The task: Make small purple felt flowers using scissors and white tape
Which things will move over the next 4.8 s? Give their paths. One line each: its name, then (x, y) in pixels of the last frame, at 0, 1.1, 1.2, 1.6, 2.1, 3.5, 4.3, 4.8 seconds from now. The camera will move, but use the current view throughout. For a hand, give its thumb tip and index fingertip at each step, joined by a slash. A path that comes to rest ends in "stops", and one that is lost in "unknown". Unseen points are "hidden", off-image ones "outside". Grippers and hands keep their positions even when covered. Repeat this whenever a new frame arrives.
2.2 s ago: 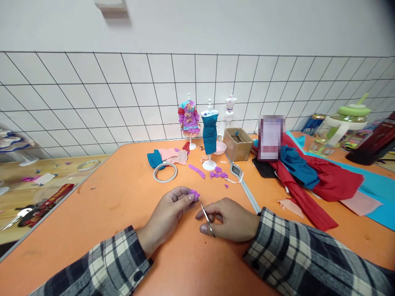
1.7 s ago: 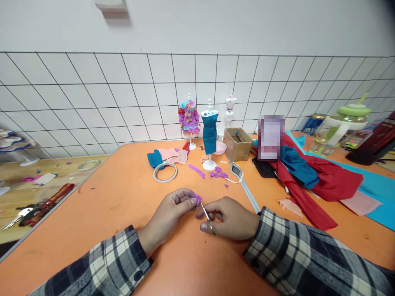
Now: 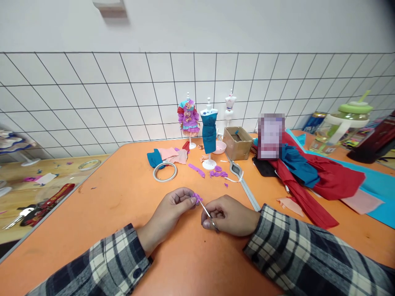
small metal scissors: (208, 214) (209, 213) (209, 214) (210, 214) (210, 214) (209, 218) (211, 222) (210, 223)
small purple felt piece: (197, 198) (198, 200) (198, 201) (196, 203) (197, 205) (195, 213) (196, 217) (195, 220)
left hand: (197, 200)/(196, 200) (199, 203)/(198, 203) (200, 204)/(198, 203) (199, 207)/(198, 205) (198, 209)/(197, 207) (199, 216)/(195, 215) (199, 221)/(194, 219) (199, 223)/(193, 221)
right hand: (203, 227)/(205, 227) (205, 227)/(206, 227) (205, 227)/(205, 226) (206, 229)/(207, 227) (206, 231)/(207, 226) (208, 236)/(208, 232) (210, 241)/(206, 232) (211, 243)/(206, 232)

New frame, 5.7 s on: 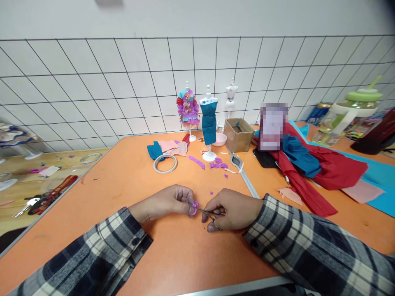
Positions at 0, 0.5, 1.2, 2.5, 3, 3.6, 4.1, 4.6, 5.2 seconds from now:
small metal scissors: (209, 213) (209, 212) (211, 204) (215, 181) (210, 211) (208, 209) (208, 211) (208, 210) (208, 205)
small purple felt piece: (194, 208) (194, 207) (196, 191) (202, 187) (190, 186) (196, 197) (195, 196) (195, 197) (195, 191)
left hand: (197, 213)/(193, 212) (198, 211)/(194, 210) (198, 194)/(196, 197) (204, 193)/(203, 193) (190, 189)/(191, 190) (197, 200)/(196, 201) (197, 199)/(196, 200) (197, 199)/(195, 201) (195, 194)/(198, 193)
right hand: (208, 232)/(205, 224) (208, 229)/(205, 223) (208, 219)/(207, 216) (202, 189)/(212, 184) (203, 228)/(198, 226) (202, 228)/(198, 226) (202, 228)/(200, 225) (203, 226)/(199, 225) (202, 217)/(202, 217)

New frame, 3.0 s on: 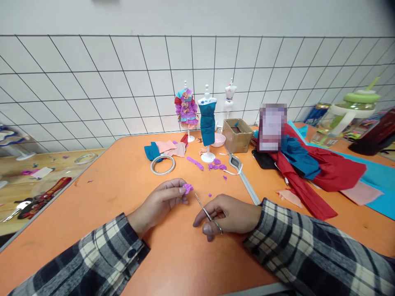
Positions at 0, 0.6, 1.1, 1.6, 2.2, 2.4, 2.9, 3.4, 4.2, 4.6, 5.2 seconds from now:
small metal scissors: (208, 215) (207, 213) (207, 214) (207, 213) (207, 208) (207, 207) (207, 210) stops
small purple felt piece: (188, 189) (194, 201) (193, 199) (193, 200) (193, 194) (195, 193) (196, 196) stops
left hand: (188, 192)/(189, 192) (195, 204)/(194, 205) (195, 202)/(194, 203) (195, 203)/(193, 204) (193, 197)/(196, 196) (196, 197)/(195, 197) (197, 199)/(197, 200) (197, 202)/(197, 203) stops
right hand: (201, 234)/(196, 230) (201, 234)/(196, 230) (200, 234)/(198, 229) (201, 230)/(197, 229) (201, 221)/(200, 220) (201, 218)/(201, 218) (202, 226)/(205, 222) (202, 227)/(208, 227) stops

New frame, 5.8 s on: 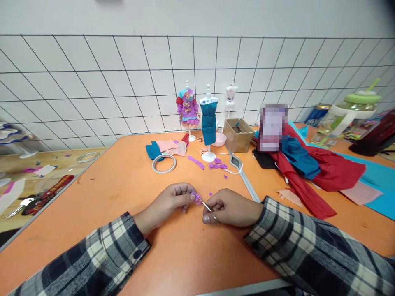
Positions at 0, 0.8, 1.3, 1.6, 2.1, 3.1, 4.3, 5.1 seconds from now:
left hand: (198, 199)/(195, 202) (198, 200)/(196, 203) (199, 201)/(196, 203) (199, 201)/(196, 203) (198, 199)/(196, 201) (196, 199)/(194, 202) (197, 197)/(199, 190) (197, 199)/(197, 199)

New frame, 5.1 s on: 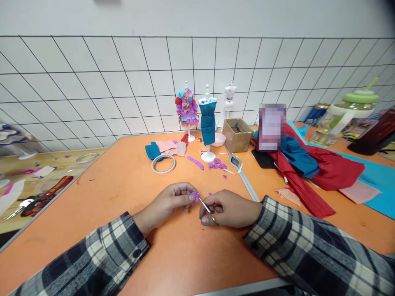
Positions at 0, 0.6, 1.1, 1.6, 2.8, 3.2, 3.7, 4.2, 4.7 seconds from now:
small metal scissors: (208, 210) (208, 207) (208, 184) (214, 177) (208, 211) stops
small purple felt piece: (195, 197) (192, 189) (196, 194) (197, 197) (193, 193) (195, 196) stops
left hand: (197, 199)/(196, 199) (195, 190)/(193, 191) (197, 195)/(197, 190) (199, 199)/(199, 202) (197, 193)/(195, 200) (199, 196)/(195, 203) stops
right hand: (202, 225)/(204, 223) (204, 228)/(207, 227) (203, 200)/(199, 189) (210, 190)/(206, 181) (201, 225)/(206, 228) stops

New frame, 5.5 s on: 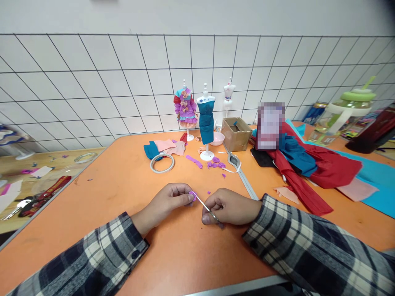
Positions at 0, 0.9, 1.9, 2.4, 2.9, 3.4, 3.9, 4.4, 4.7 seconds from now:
right hand: (200, 226)/(206, 227) (200, 223)/(203, 226) (201, 227)/(205, 227) (199, 227)/(205, 228) (199, 227)/(205, 229) (200, 228)/(205, 228) (201, 228)/(207, 228) (201, 225)/(206, 228) (200, 220)/(202, 216)

